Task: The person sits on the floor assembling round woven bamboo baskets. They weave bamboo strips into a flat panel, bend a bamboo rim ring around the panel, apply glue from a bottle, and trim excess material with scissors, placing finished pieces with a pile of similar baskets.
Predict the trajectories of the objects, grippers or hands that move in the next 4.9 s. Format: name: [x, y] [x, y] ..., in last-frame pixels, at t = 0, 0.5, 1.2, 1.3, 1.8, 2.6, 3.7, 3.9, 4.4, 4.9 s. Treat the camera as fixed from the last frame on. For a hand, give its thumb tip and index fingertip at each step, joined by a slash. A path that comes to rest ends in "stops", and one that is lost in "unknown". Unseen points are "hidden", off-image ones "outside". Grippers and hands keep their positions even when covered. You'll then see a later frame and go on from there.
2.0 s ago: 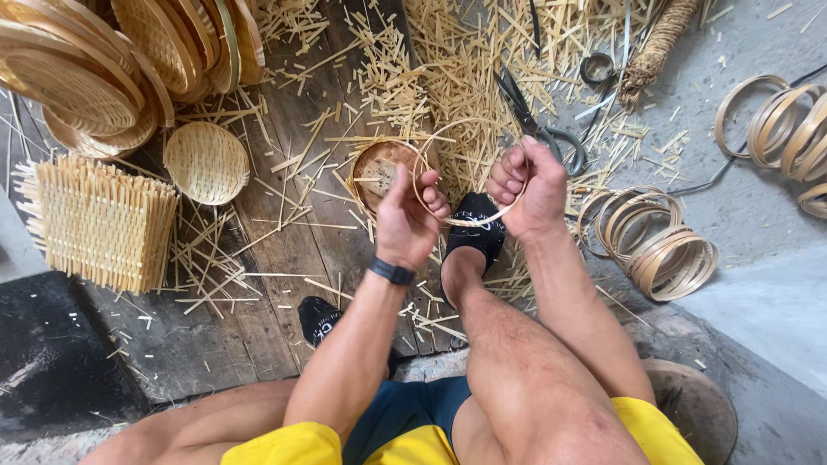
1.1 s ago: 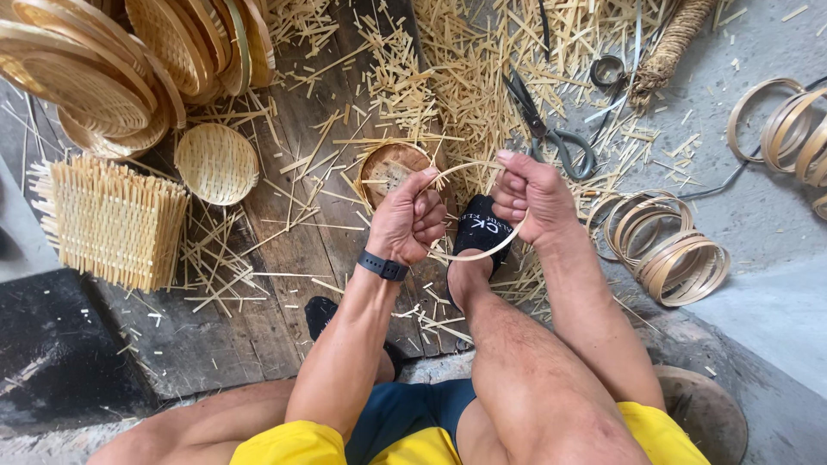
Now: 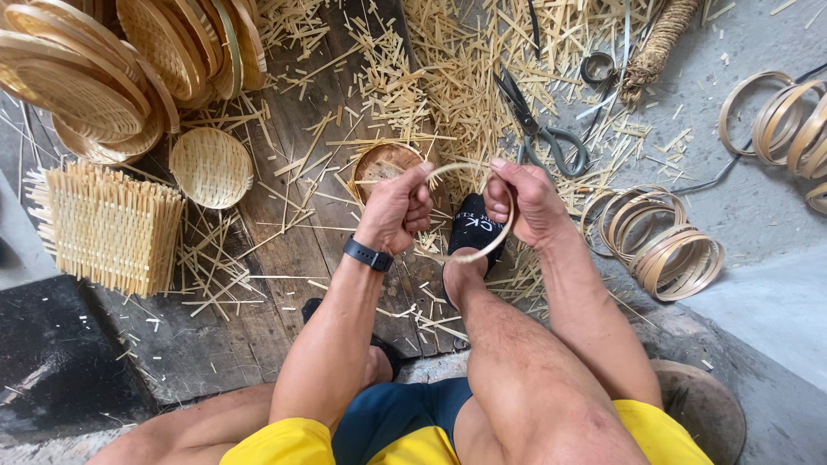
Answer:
thin bamboo rim ring: [465, 212] [452, 224] [663, 140] stops
large metal scissors: [532, 128] [532, 128] [533, 131] [536, 140] [477, 154] [470, 144] [457, 143] [469, 137] [471, 144] [464, 141]
left hand: [426, 167]/[416, 195] [417, 179]/[417, 195] [415, 190]/[369, 150] [412, 191]/[370, 147] [428, 180]/[387, 138] [409, 186]/[387, 137] [415, 196]/[405, 151] [409, 197]/[374, 150] [409, 198]/[388, 148] [408, 197]/[406, 148]
right hand: [492, 166]/[502, 190] [496, 205]/[491, 207] [544, 181]/[562, 151] [546, 184]/[558, 162] [481, 177]/[510, 155] [487, 157]/[510, 137] [488, 149]/[502, 136] [497, 142]/[512, 140] [503, 148]/[510, 140] [487, 161]/[511, 133]

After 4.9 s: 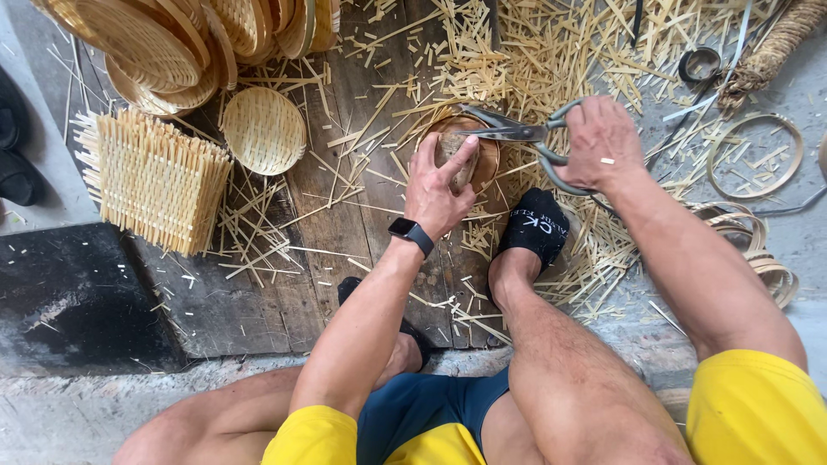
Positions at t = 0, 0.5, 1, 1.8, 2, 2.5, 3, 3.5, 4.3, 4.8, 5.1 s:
large metal scissors: [532, 133] [517, 135] [522, 133] [566, 112] [606, 141] [645, 19] [605, 51] stops
round wooden mold with block handle: [460, 155] [457, 161] [457, 159] [448, 161] [449, 165] [447, 168] [469, 166] [479, 139] [489, 171] [508, 153] [506, 147]
small round woven bamboo basket: [460, 152] [457, 159] [458, 157] [449, 160] [449, 163] [446, 167] [468, 163] [477, 147] [469, 146] [389, 121] outside
left hand: [465, 188]/[473, 135] [457, 186]/[457, 132] [475, 187]/[476, 142] [464, 175]/[406, 127] [418, 147]/[396, 135] [420, 149]/[416, 133] [456, 126]/[454, 115] [441, 129]/[444, 129] [472, 151]/[463, 135] [333, 69]/[359, 100] [151, 4]/outside
right hand: [552, 157]/[586, 129] [550, 151]/[571, 133] [554, 140]/[573, 132] [579, 136]/[606, 135] [596, 176]/[626, 176] [618, 75]/[652, 77] [505, 155]/[510, 147] [511, 158]/[508, 161] [479, 177]/[488, 164] [527, 153]/[508, 140] [524, 146]/[507, 139]

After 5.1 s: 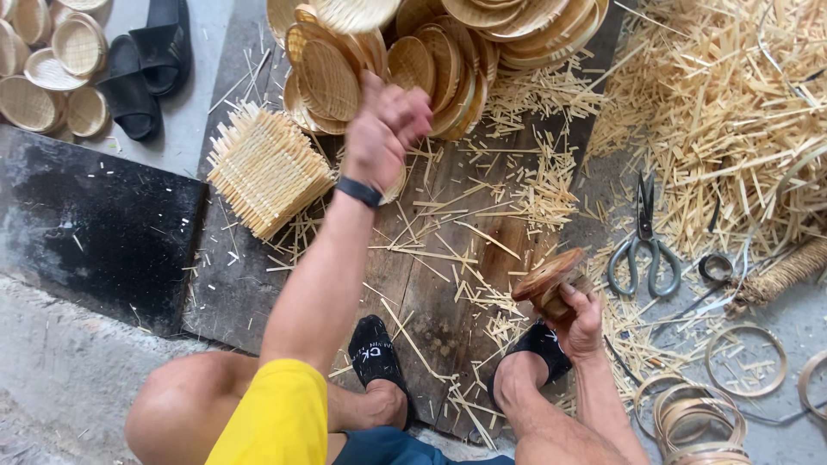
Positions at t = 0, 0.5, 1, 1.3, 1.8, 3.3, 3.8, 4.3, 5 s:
thin bamboo rim ring: [746, 360] [746, 360] [746, 360] [746, 360] [746, 360] [746, 360] [746, 360] [753, 339] [552, 381]
round wooden mold with block handle: [552, 280] [500, 261] [499, 260] [499, 258] [497, 254] hidden hidden hidden hidden
small round woven bamboo basket: [392, 181] [392, 181] [414, 183] [383, 27] hidden hidden hidden hidden hidden
woven bamboo panel: [265, 169] [265, 169] [265, 169] [265, 169] [264, 156] [489, 262] [475, 272] [503, 278] [503, 278]
left hand: [368, 91]/[408, 94] [464, 231]/[455, 222] [389, 185]/[385, 182] [356, 67]/[351, 63] [308, 188]/[269, 148] [457, 261]/[442, 240] [441, 268]/[422, 244] [476, 250]/[471, 233] [537, 247]/[543, 309]
right hand: [567, 286]/[554, 274] [524, 266]/[524, 251] [524, 272]/[519, 270] [526, 274]/[519, 280] [522, 271]/[515, 278] [520, 274]/[531, 272] [634, 311]/[644, 315] [694, 344]/[691, 340] [553, 326]/[550, 312]

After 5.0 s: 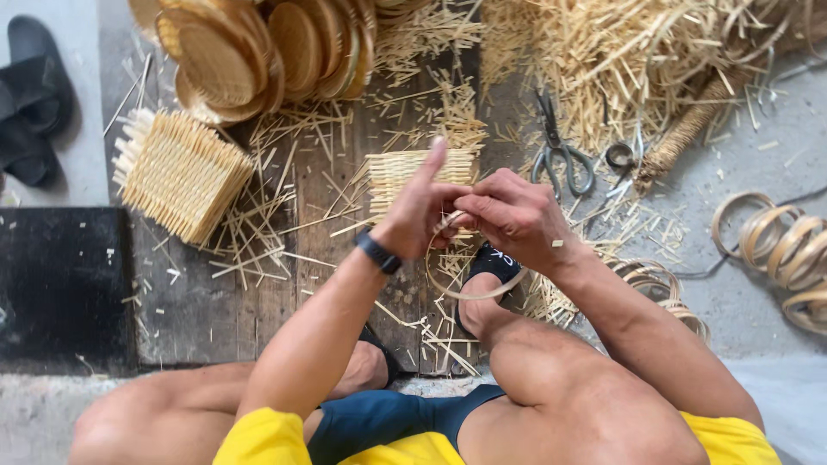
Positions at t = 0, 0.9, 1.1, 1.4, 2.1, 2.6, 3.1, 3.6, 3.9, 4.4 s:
thin bamboo rim ring: [476, 256] [473, 178] [473, 199] [455, 205] [430, 193] [424, 196] [421, 203] [415, 212] [415, 215] [426, 208]
woven bamboo panel: [416, 181] [416, 181] [416, 181] [416, 181] [416, 181] [416, 181] [416, 181] [416, 181] [416, 181] [432, 196]
left hand: [438, 149]/[461, 207] [404, 148]/[429, 160] [427, 143]/[443, 171] [423, 145]/[414, 166] [394, 179]/[389, 170] [390, 191]/[387, 182] [391, 195]/[384, 185] [377, 210]/[372, 204] [375, 208]/[369, 202] [429, 168]/[428, 163]
right hand: [469, 214]/[460, 198] [542, 148]/[517, 171] [526, 138]/[520, 178] [475, 136]/[501, 169] [468, 185]/[470, 176] [460, 191]/[461, 184] [452, 193]/[453, 187] [442, 202]/[447, 197] [439, 205]/[446, 202] [419, 236]/[418, 248]

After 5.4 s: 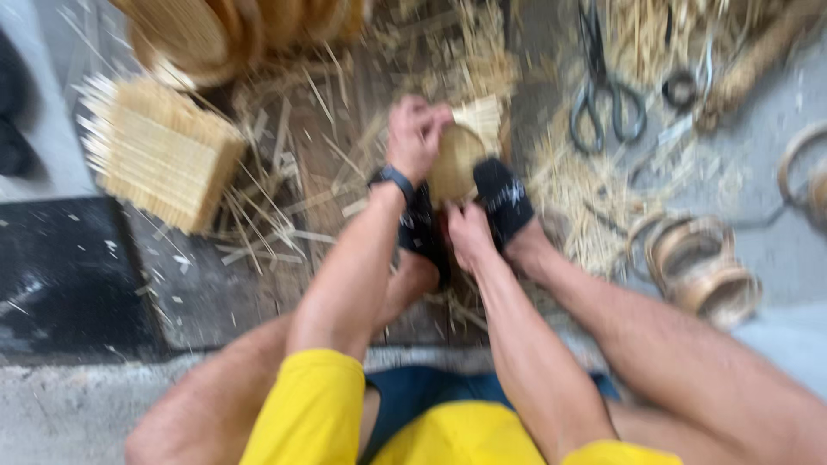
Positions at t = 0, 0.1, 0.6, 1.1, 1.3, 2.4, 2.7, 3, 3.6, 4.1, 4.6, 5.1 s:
large metal scissors: [598, 80] [598, 80] [598, 80] [598, 80] [598, 80] [593, 81] [590, 120] [585, 144] [566, 174] [555, 160] [530, 150] [533, 151]
round wooden mold with block handle: hidden hidden hidden hidden hidden [444, 158] [455, 144] [461, 151] [461, 153] [475, 156] [478, 163] [468, 163]
woven bamboo panel: [459, 155] [459, 151] [458, 150] [456, 157] [457, 159] [455, 154] [468, 131] [473, 144] [471, 146] [484, 149] [489, 158] [476, 158]
left hand: [449, 114]/[452, 108] [449, 111]/[456, 104] [454, 104]/[449, 103] [458, 103]/[448, 109] [456, 103]/[448, 112] [459, 177]/[420, 141] [478, 170]/[464, 120] [471, 184]/[467, 130] [480, 176]/[440, 142] [492, 184]/[453, 143] [466, 188]/[470, 137] [461, 192]/[474, 141]
right hand: [444, 198]/[441, 205] [446, 196]/[447, 196] [448, 191]/[451, 200] [458, 178]/[458, 192] [472, 133]/[480, 136] [583, 136]/[616, 109] [578, 156]/[585, 139] [559, 174]/[565, 180] [546, 195]/[581, 193] [565, 175]/[589, 166] [558, 166]/[577, 153] [562, 157]/[574, 151]

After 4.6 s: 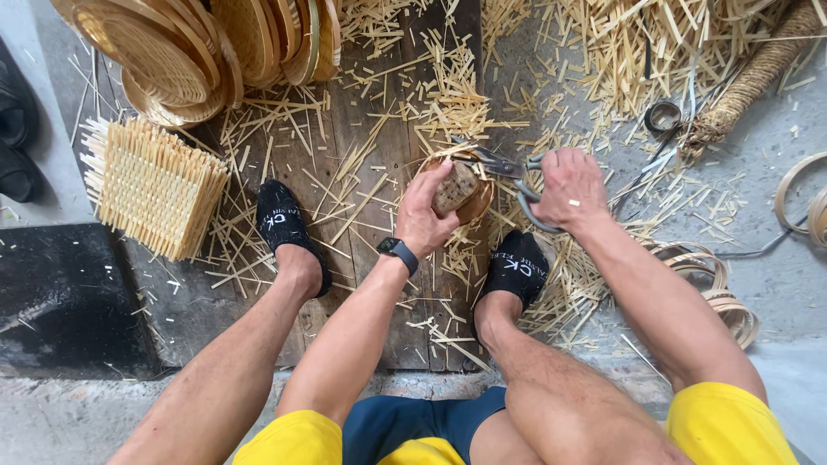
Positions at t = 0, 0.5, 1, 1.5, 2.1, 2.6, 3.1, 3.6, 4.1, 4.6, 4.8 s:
large metal scissors: [514, 171] [517, 172] [521, 177] [525, 162] [504, 165] [506, 161] [510, 160] [568, 124] stops
round wooden mold with block handle: [456, 187] [447, 187] [435, 180] [432, 179] [444, 183] [440, 179] [441, 181] [452, 199] [447, 192] [441, 195] [463, 199]
woven bamboo panel: [457, 187] [447, 187] [433, 178] [432, 176] [444, 182] [441, 179] [443, 181] [452, 193] [451, 197] [439, 195] [441, 182]
left hand: [446, 212]/[446, 162] [441, 215]/[452, 165] [461, 204]/[425, 154] [452, 200]/[417, 158] [435, 211]/[457, 170] [444, 211]/[459, 183] [443, 217]/[460, 194] [431, 173]/[430, 159] [414, 188]/[421, 187] [412, 203]/[415, 194] [434, 193]/[428, 187]
right hand: [543, 187]/[562, 174] [548, 177]/[561, 171] [545, 174]/[558, 169] [542, 179]/[563, 167] [535, 183]/[550, 164] [532, 173]/[549, 161] [537, 172]/[550, 167] [502, 186]/[510, 159] [481, 200]/[481, 203] [478, 197]/[478, 214] [473, 195]/[472, 199]

